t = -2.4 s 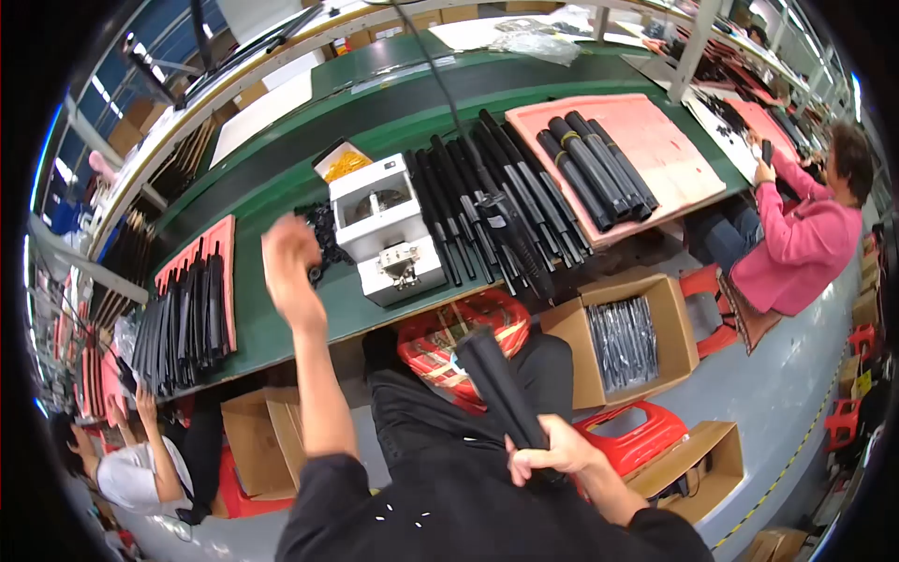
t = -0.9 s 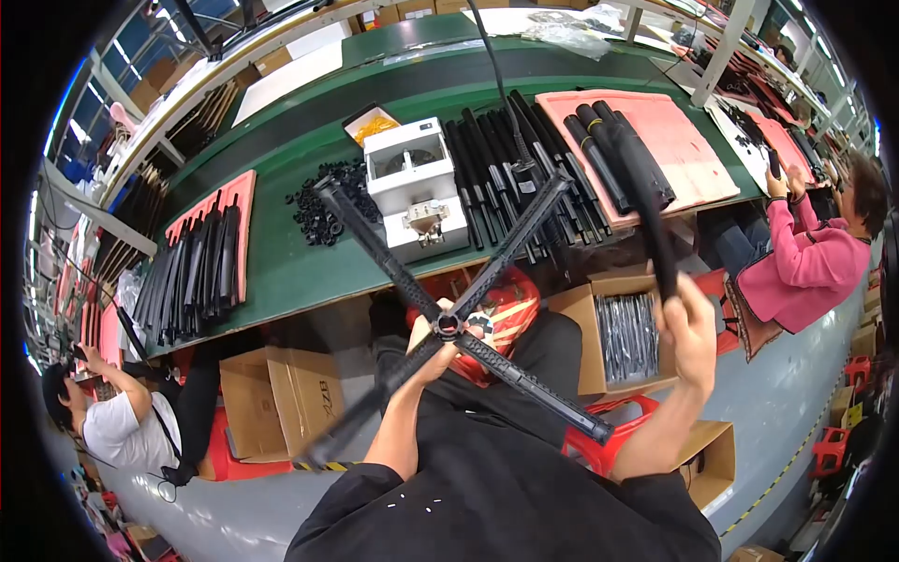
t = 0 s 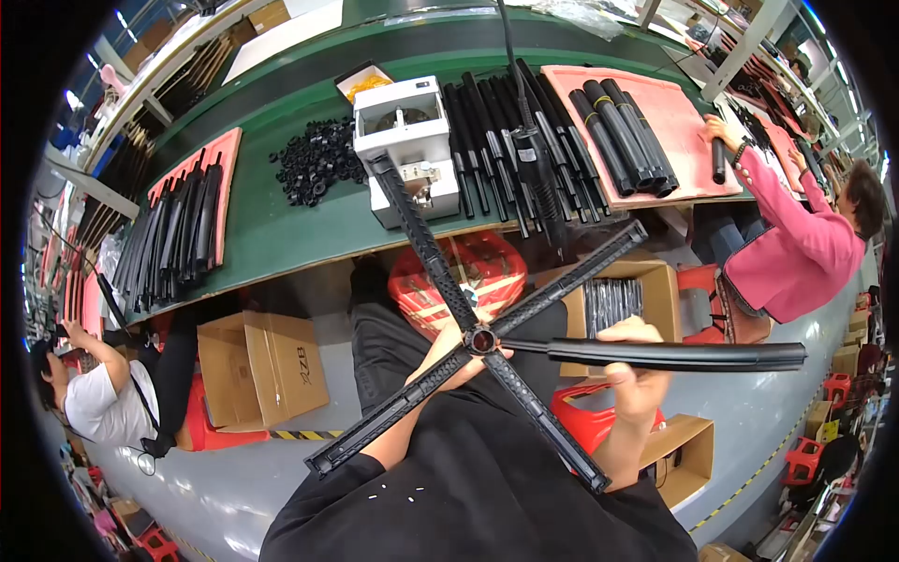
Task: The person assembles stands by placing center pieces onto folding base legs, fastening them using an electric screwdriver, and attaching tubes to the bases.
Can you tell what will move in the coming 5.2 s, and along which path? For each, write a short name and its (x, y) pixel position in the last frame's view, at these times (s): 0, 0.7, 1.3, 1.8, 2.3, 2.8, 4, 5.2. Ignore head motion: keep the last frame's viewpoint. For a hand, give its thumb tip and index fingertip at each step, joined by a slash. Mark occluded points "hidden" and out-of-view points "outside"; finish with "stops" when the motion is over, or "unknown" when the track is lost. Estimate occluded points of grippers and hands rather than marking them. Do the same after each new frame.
black four-legged folding stand base: (482, 340) (505, 366) (500, 367) (499, 370) (502, 370) (513, 374) (507, 359) (564, 399)
black telescopic tube: (667, 355) (595, 422) (566, 392) (562, 391) (576, 375) (556, 384) (538, 352) hidden
left hand: (502, 351)/(492, 340) (515, 374)/(519, 363) (523, 383)/(515, 361) (505, 385)/(510, 368) (510, 383)/(511, 369) (520, 388)/(522, 375) (522, 391)/(520, 365) (506, 416)/(520, 424)
right hand: (611, 368)/(616, 330) (513, 388)/(525, 363) (539, 436)/(577, 380) (533, 429)/(566, 387) (566, 427)/(592, 374) (566, 438)/(594, 384) (510, 398)/(543, 333) (732, 418)/(737, 335)

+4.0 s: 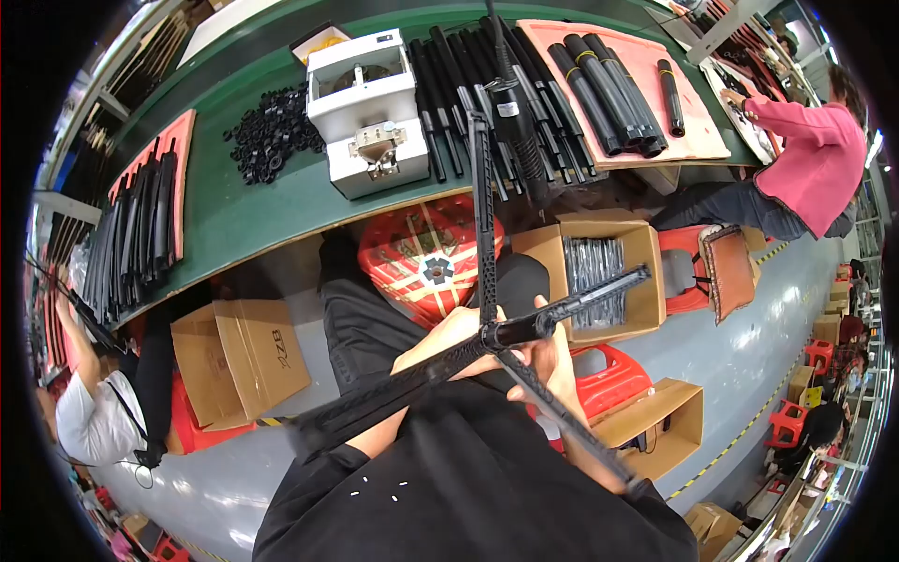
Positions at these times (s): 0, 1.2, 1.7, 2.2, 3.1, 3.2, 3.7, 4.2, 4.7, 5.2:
black four-legged folding stand base: (492, 337) (561, 389) (562, 292) (482, 269) (436, 243) (434, 247) (440, 257) (440, 260) (436, 244) (427, 253)
black telescopic tube: (525, 329) hidden (408, 256) hidden hidden hidden hidden hidden hidden hidden
left hand: (510, 372)/(505, 343) (495, 404)/(510, 410) (516, 299)/(514, 274) (479, 269)/(476, 225) (454, 261)/(452, 235) (452, 263)/(449, 238) (459, 263)/(455, 234) (466, 253)/(461, 212) (290, 201)/(281, 181) (269, 184)/(263, 177)
right hand: (498, 381)/(529, 308) (744, 411)/(758, 327) (785, 406)/(777, 204) (399, 421)/(347, 119) (387, 257)/(407, 243) (386, 256)/(407, 241) (383, 259)/(405, 240) (392, 262)/(409, 245) (410, 295)/(431, 201) (412, 308)/(436, 202)

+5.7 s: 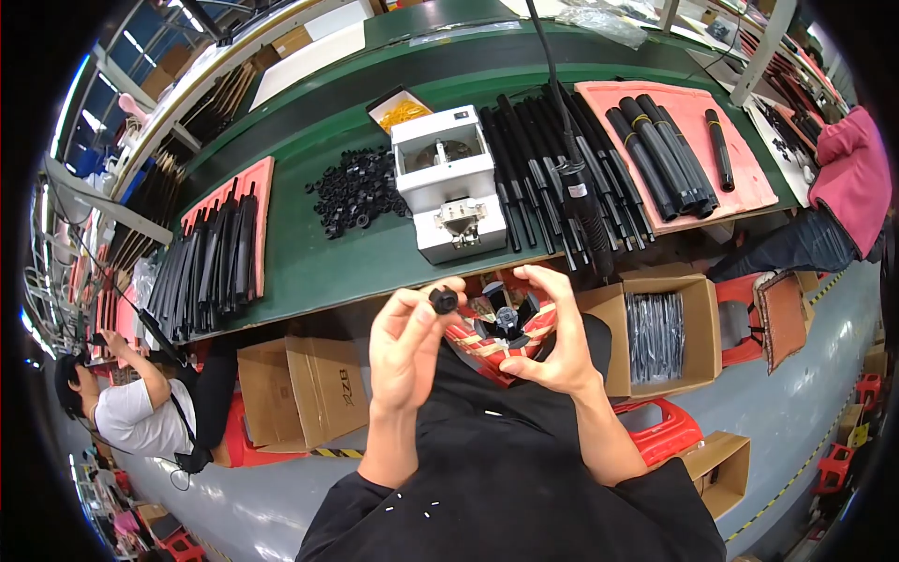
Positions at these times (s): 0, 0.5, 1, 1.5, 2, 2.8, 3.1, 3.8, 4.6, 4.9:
black four-legged folding stand base: (507, 320) (512, 328) (498, 312) (500, 318) (505, 319) (507, 322) (501, 320) (493, 331) stops
small round black center cap: (444, 299) (485, 333) (507, 313) (507, 319) (509, 318) (510, 318) (506, 317) (502, 324) stops
black corded electric screwdriver: (586, 215) (586, 215) (586, 215) (586, 215) (586, 215) (591, 212) (603, 251) (506, 134) (443, 151) (440, 152)
left hand: (428, 306)/(430, 301) (469, 340)/(474, 331) (487, 341)/(480, 314) (493, 345)/(485, 316) (511, 335)/(504, 306) (514, 336)/(509, 305) (509, 331)/(503, 300) (510, 340)/(504, 309) (506, 338)/(496, 307) (507, 336)/(497, 306)
right hand: (492, 361)/(520, 269) (487, 352)/(492, 314) (515, 329)/(511, 303) (516, 335)/(509, 312) (520, 327)/(511, 308) (577, 233)/(596, 199) (576, 260)/(590, 228) (538, 103)/(489, 77) (420, 158)/(420, 146) (406, 169)/(409, 147)

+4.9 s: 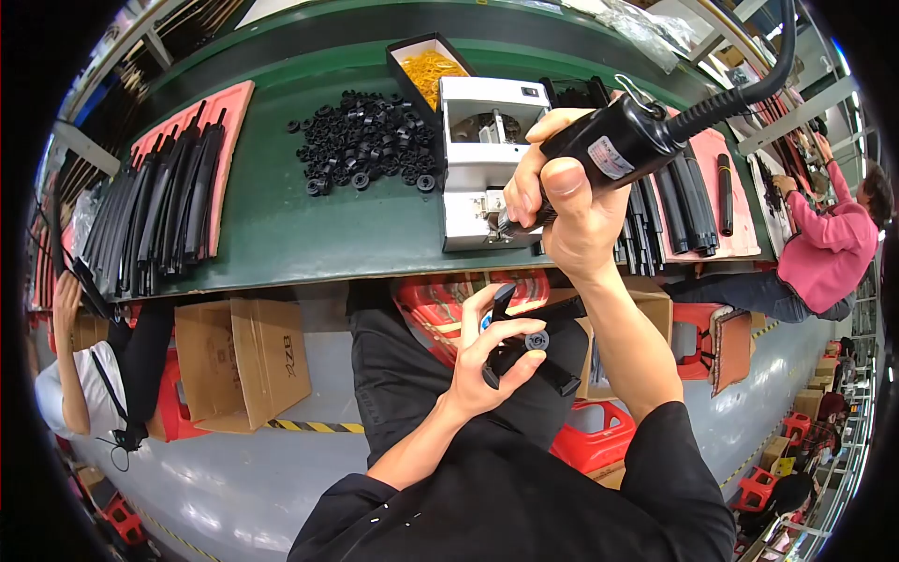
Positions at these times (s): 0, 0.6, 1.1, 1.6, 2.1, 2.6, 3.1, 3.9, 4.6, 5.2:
black four-legged folding stand base: (525, 347) (540, 345) (538, 344) (529, 348) (530, 341) (533, 340) (538, 340) (540, 338) (542, 337) (567, 397)
small round black center cap: (537, 340) (548, 340) (549, 339) (540, 341) (542, 334) (544, 333) (549, 333) (548, 333) (547, 333) (562, 396)
black corded electric screwdriver: (597, 157) (737, 350) (703, 363) (724, 351) (588, 155) (582, 154) (743, 282) (672, 309) (688, 252) (563, 232)
right hand: (559, 163)/(529, 123) (744, 408)/(690, 289) (651, 421)/(640, 318) (733, 408)/(675, 272) (539, 148)/(527, 121) (526, 156)/(521, 132) (757, 321)/(688, 224) (603, 365)/(609, 290) (684, 245)/(669, 226) (584, 258)/(590, 228)

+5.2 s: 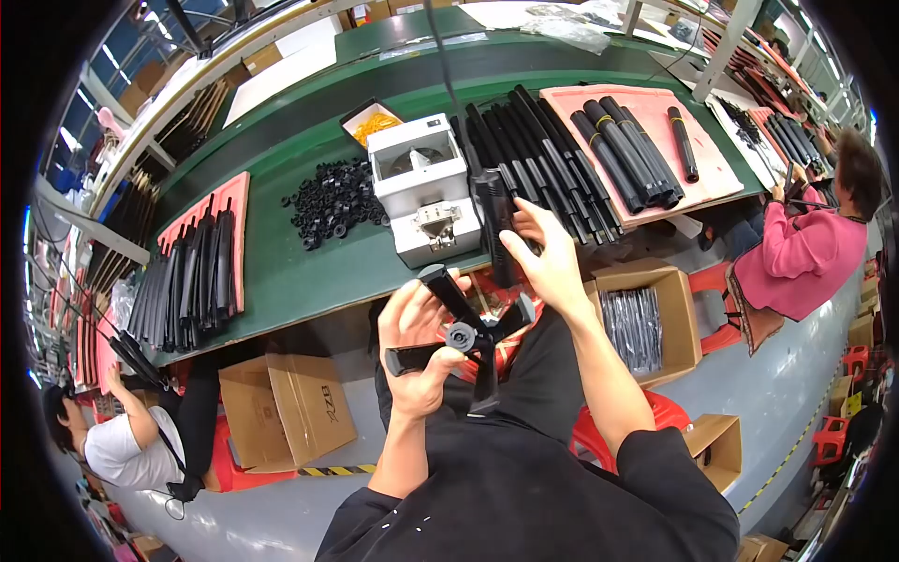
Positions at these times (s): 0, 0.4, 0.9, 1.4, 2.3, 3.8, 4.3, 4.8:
black four-legged folding stand base: (466, 337) (458, 351) (454, 376) (246, 357) (132, 346) hidden hidden hidden
black four-legged folding stand base: hidden hidden hidden hidden hidden (508, 350) (482, 389) (468, 402)
left hand: (468, 351)/(425, 279) (393, 323)/(415, 268) (412, 346)/(406, 310) (176, 413)/(184, 394) (153, 346)/(154, 340) (534, 342)/(527, 319) (433, 305)/(440, 302) (329, 280)/(343, 284)
right hand: (507, 237)/(509, 212) (495, 397)/(482, 356) (487, 409)/(476, 398) (522, 338)/(505, 315) (525, 353)/(525, 353) (518, 418)/(512, 403) (504, 440)/(497, 429) (506, 457)/(501, 445)

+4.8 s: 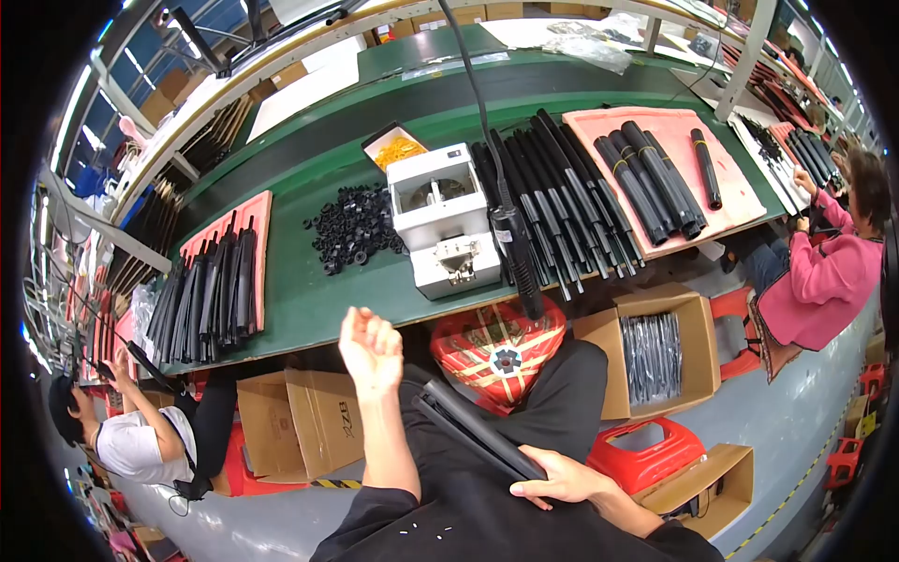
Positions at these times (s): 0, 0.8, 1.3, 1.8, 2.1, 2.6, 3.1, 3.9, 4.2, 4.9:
black four-legged folding stand base: (480, 436) (518, 418) (505, 369) (443, 370) (470, 381) (476, 398) (478, 399) (508, 418) (512, 421) (523, 428)
black telescopic tube: hidden hidden hidden (614, 195) (595, 185) (678, 258) (564, 432) (599, 393) (580, 418) (575, 462)
left hand: (348, 309)/(362, 314) (331, 177)/(360, 165) (528, 476)/(539, 463) (505, 439)/(494, 437) (507, 424)/(496, 420) (501, 415)/(493, 391) (497, 417)/(493, 390) (527, 440)/(530, 392) (536, 439)/(535, 406) (539, 447)/(544, 423)
right hand: (514, 491)/(511, 478) (537, 482)/(532, 467) (512, 454)/(497, 425) (592, 271)/(601, 251) (587, 215)/(598, 197) (660, 348)/(657, 305) (610, 423)/(601, 413) (537, 426)/(528, 397) (526, 442)/(519, 416) (558, 492)/(574, 447)

